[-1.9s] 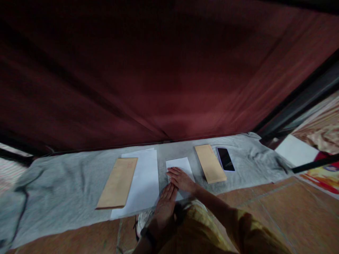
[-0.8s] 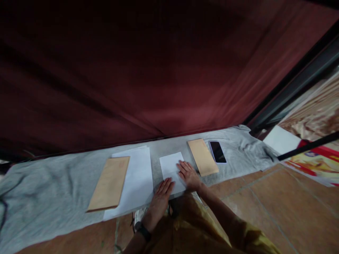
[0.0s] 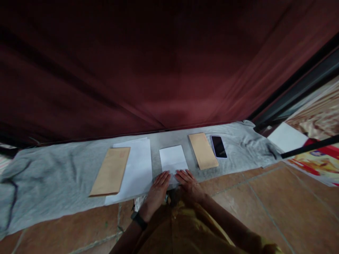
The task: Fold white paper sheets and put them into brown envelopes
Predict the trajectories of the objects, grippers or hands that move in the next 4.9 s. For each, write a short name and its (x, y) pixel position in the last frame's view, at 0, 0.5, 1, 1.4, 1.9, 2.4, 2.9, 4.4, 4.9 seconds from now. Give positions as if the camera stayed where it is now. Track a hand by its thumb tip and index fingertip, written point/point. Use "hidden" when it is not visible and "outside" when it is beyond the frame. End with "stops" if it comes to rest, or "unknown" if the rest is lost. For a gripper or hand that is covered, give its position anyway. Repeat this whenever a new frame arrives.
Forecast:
left hand: (163, 187)/(171, 176) (177, 178)/(178, 167) (170, 174)/(169, 163) (173, 188)/(177, 175) (167, 189)/(176, 178) (161, 187)/(169, 178) (163, 181)/(165, 180) (171, 175)/(171, 167) (170, 171)/(170, 163)
right hand: (179, 187)/(175, 177) (181, 185)/(174, 176) (180, 185)/(174, 176) (181, 185)/(174, 176) (186, 183)/(180, 176) (190, 181)/(182, 177) (187, 176)/(184, 175) (184, 164)/(184, 164) (183, 161)/(184, 161)

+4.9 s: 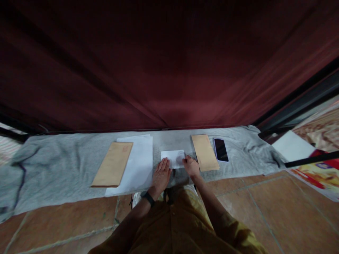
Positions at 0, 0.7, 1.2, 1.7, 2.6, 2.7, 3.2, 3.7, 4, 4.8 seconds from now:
left hand: (170, 169)/(170, 161) (169, 166)/(169, 157) (170, 166)/(168, 157) (169, 166)/(169, 157) (176, 175)/(176, 164) (176, 175)/(176, 164) (176, 175)/(177, 165) (176, 175)/(177, 165) (175, 175)/(177, 165) (171, 163)/(166, 153)
right hand: (184, 160)/(184, 161) (183, 156)/(184, 155) (183, 156)/(185, 156) (183, 156)/(185, 156) (183, 156)/(185, 157) (183, 156)/(185, 157) (184, 156)/(186, 157) (185, 156)/(186, 157) (174, 162)/(173, 156) (177, 163)/(179, 155)

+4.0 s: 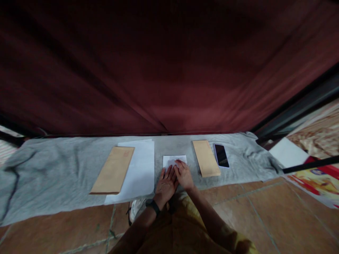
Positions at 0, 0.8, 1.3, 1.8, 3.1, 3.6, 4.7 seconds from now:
left hand: (177, 181)/(179, 171) (173, 169)/(168, 159) (170, 174)/(167, 164) (172, 187)/(169, 176) (172, 170)/(172, 160) (174, 170)/(172, 160) (172, 183)/(166, 172)
right hand: (177, 167)/(175, 162) (179, 169)/(181, 160) (180, 169)/(181, 160) (181, 169)/(181, 161) (177, 170)/(176, 162) (182, 172)/(183, 162) (183, 172)/(186, 162)

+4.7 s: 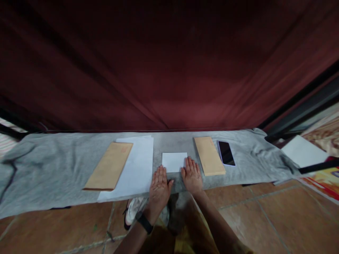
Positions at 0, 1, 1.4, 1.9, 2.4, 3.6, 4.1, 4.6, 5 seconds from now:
left hand: (170, 181)/(165, 169) (171, 175)/(175, 166) (175, 167)/(176, 164) (169, 170)/(165, 170) (163, 172)/(162, 167) (162, 174)/(160, 169) (180, 189)/(177, 175) (178, 189)/(176, 175) (182, 191)/(180, 176)
right hand: (184, 169)/(186, 159) (188, 164)/(185, 162) (188, 159)/(184, 161) (186, 168)/(185, 169) (187, 168)/(186, 159) (182, 184)/(181, 171) (183, 184)/(181, 172) (183, 184)/(181, 172) (187, 187)/(184, 176)

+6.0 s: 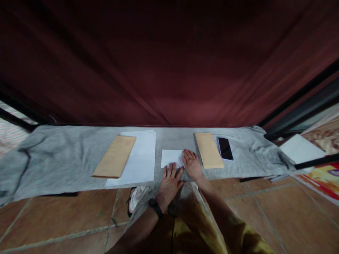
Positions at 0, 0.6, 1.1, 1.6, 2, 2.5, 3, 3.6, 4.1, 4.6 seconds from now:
left hand: (184, 181)/(183, 168) (179, 167)/(179, 157) (169, 166)/(165, 155) (179, 180)/(177, 166) (174, 179)/(171, 167) (176, 180)/(168, 168) (177, 181)/(175, 167) (176, 184)/(175, 167) (184, 168)/(179, 156) (169, 162)/(171, 158)
right hand: (183, 159)/(183, 152) (185, 168)/(183, 159) (185, 168)/(183, 159) (184, 169)/(182, 160) (179, 177)/(177, 167) (188, 178)/(186, 168) (186, 175)/(185, 166) (186, 162)/(187, 162) (188, 163)/(184, 158) (180, 173)/(175, 164)

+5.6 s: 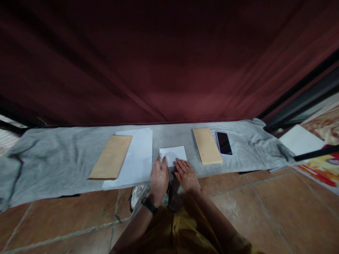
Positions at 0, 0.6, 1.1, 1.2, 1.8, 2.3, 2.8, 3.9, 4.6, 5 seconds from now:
left hand: (167, 168)/(167, 158) (177, 178)/(174, 166) (167, 173)/(165, 164) (165, 171)/(163, 162) (163, 158)/(161, 148) (163, 161)/(167, 159) (161, 180)/(170, 177) (161, 155)/(157, 151) (172, 168)/(173, 157) (174, 169)/(174, 157)
right hand: (177, 173)/(174, 163) (180, 174)/(178, 163) (184, 173)/(183, 163) (184, 174)/(183, 163) (184, 174)/(183, 163) (189, 164)/(190, 154) (187, 178)/(182, 176) (181, 153)/(183, 153) (180, 150)/(183, 150) (181, 149)/(182, 147)

